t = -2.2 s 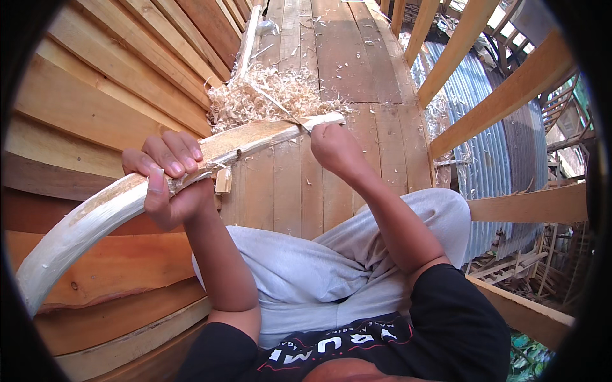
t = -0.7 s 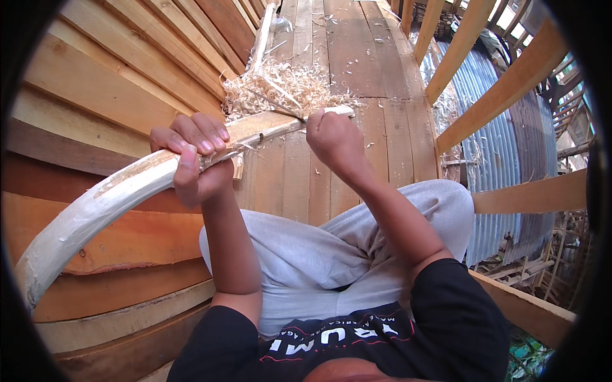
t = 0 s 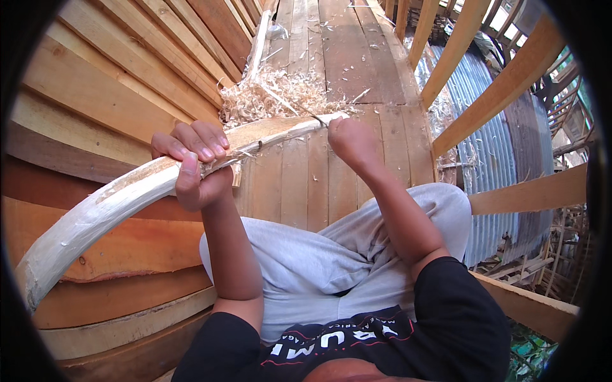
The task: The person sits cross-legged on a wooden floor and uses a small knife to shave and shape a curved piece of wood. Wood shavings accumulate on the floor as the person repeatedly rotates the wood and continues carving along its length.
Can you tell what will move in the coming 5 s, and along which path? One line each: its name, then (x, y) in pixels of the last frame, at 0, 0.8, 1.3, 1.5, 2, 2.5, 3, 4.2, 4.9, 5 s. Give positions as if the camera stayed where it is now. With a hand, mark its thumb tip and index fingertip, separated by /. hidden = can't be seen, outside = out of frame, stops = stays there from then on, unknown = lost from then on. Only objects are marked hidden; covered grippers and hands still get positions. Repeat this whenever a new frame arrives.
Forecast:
curved pale wooden stick: (222, 153) (208, 144) (222, 144) (214, 145) stops
small carving knife: (320, 121) (305, 119) (329, 119) (299, 122) (305, 119) (332, 118) (328, 118) (310, 114) (313, 120) (301, 123)
left hand: (190, 162)/(182, 155) (168, 150)/(169, 148) (183, 154)/(176, 148) (174, 151)/(171, 149) (167, 144)/(168, 145) (173, 148)/(176, 148) (165, 145)/(165, 147) (169, 144)/(170, 149) (175, 148)/(174, 147) (170, 152)/(168, 150)
right hand: (335, 120)/(337, 136) (326, 117)/(329, 136) (343, 119)/(344, 134) (320, 125)/(322, 141) (322, 117)/(325, 135) (346, 116)/(348, 130) (340, 119)/(341, 132) (322, 109)/(327, 125) (329, 117)/(334, 136) (319, 118)/(326, 137)

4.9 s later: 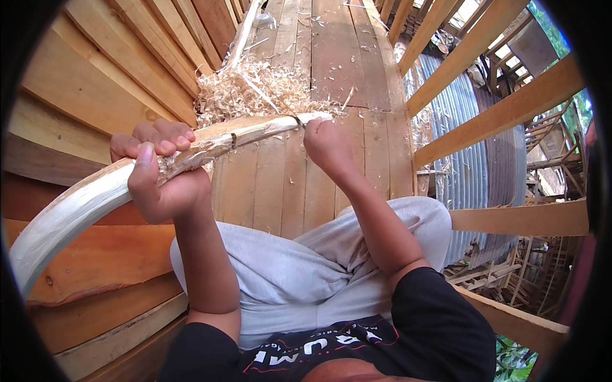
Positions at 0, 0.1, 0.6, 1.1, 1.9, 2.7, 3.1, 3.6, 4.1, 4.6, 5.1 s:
curved pale wooden stick: (195, 149) (190, 148) (187, 148) (168, 129) (192, 163) (185, 162) (183, 160) (185, 155) (178, 150) (179, 156) (174, 147)
small carving knife: (297, 119) (283, 122) (283, 122) (282, 115) (279, 124) (262, 127) (265, 123) (297, 116) (293, 114) (267, 125) (291, 115)
left hand: (144, 153)/(143, 151) (138, 157)/(136, 154) (139, 167)/(137, 158) (135, 118)/(113, 97) (154, 174)/(142, 173) (145, 172)/(131, 168) (144, 168)/(132, 167) (146, 165)/(133, 165) (133, 164)/(123, 161) (134, 168)/(123, 168) (130, 158)/(121, 158)
right hand: (316, 118)/(317, 139) (305, 119)/(308, 139) (303, 123)/(305, 143) (301, 118)/(309, 140) (302, 120)/(304, 145) (299, 122)/(302, 147) (302, 117)/(305, 141) (317, 113)/(317, 133) (313, 113)/(315, 134) (303, 118)/(306, 141) (310, 115)/(310, 136)

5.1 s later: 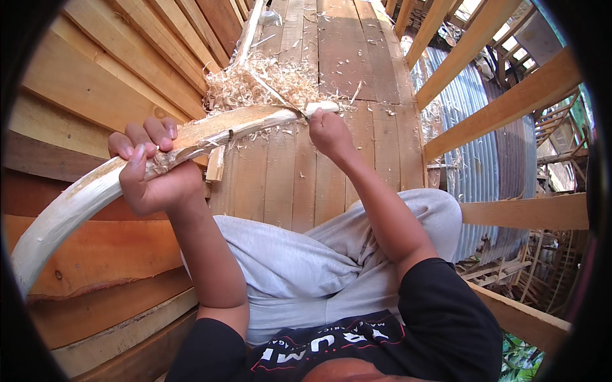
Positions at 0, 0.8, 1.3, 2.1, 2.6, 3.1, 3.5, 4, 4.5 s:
small carving knife: (297, 112) (321, 108) (323, 106) (294, 102) (294, 111) (285, 110) (276, 114) (315, 108) (298, 108)
left hand: (139, 155)/(131, 156) (146, 157)/(135, 158) (144, 158)/(134, 157) (130, 147)/(135, 154) (133, 148)/(129, 157) (131, 146)/(131, 160) (130, 147)/(129, 159) (136, 147)/(128, 155) (129, 142)/(131, 154)
right hand: (316, 111)/(317, 131) (337, 108)/(337, 128) (338, 114)/(337, 131) (313, 107)/(314, 128) (312, 109)/(316, 132) (305, 110)/(310, 132) (303, 108)/(309, 132) (329, 105)/(330, 125) (315, 104)/(317, 126)

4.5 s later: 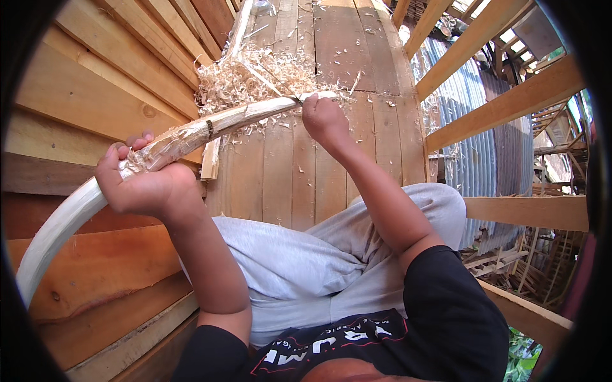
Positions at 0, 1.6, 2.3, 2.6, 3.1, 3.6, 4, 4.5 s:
curved pale wooden stick: (170, 145) (172, 138) (176, 141) (174, 136) (168, 135) (168, 138) (167, 132) (165, 138)
small carving knife: (295, 98) (292, 97) (295, 99) (277, 93) (294, 95) (312, 93) (289, 94) (260, 100)
left hand: (112, 147)/(116, 160) (110, 140)/(120, 146) (112, 141)/(123, 148) (110, 140)/(120, 147) (109, 138)/(119, 144) (108, 140)/(119, 146) (107, 134)/(116, 139) (110, 135)/(118, 137)
right hand: (314, 94)/(316, 116) (312, 94)/(313, 119) (314, 95)/(315, 118) (299, 105)/(305, 119) (303, 101)/(310, 115) (322, 105)/(327, 120) (298, 106)/(306, 123) (293, 105)/(299, 120)

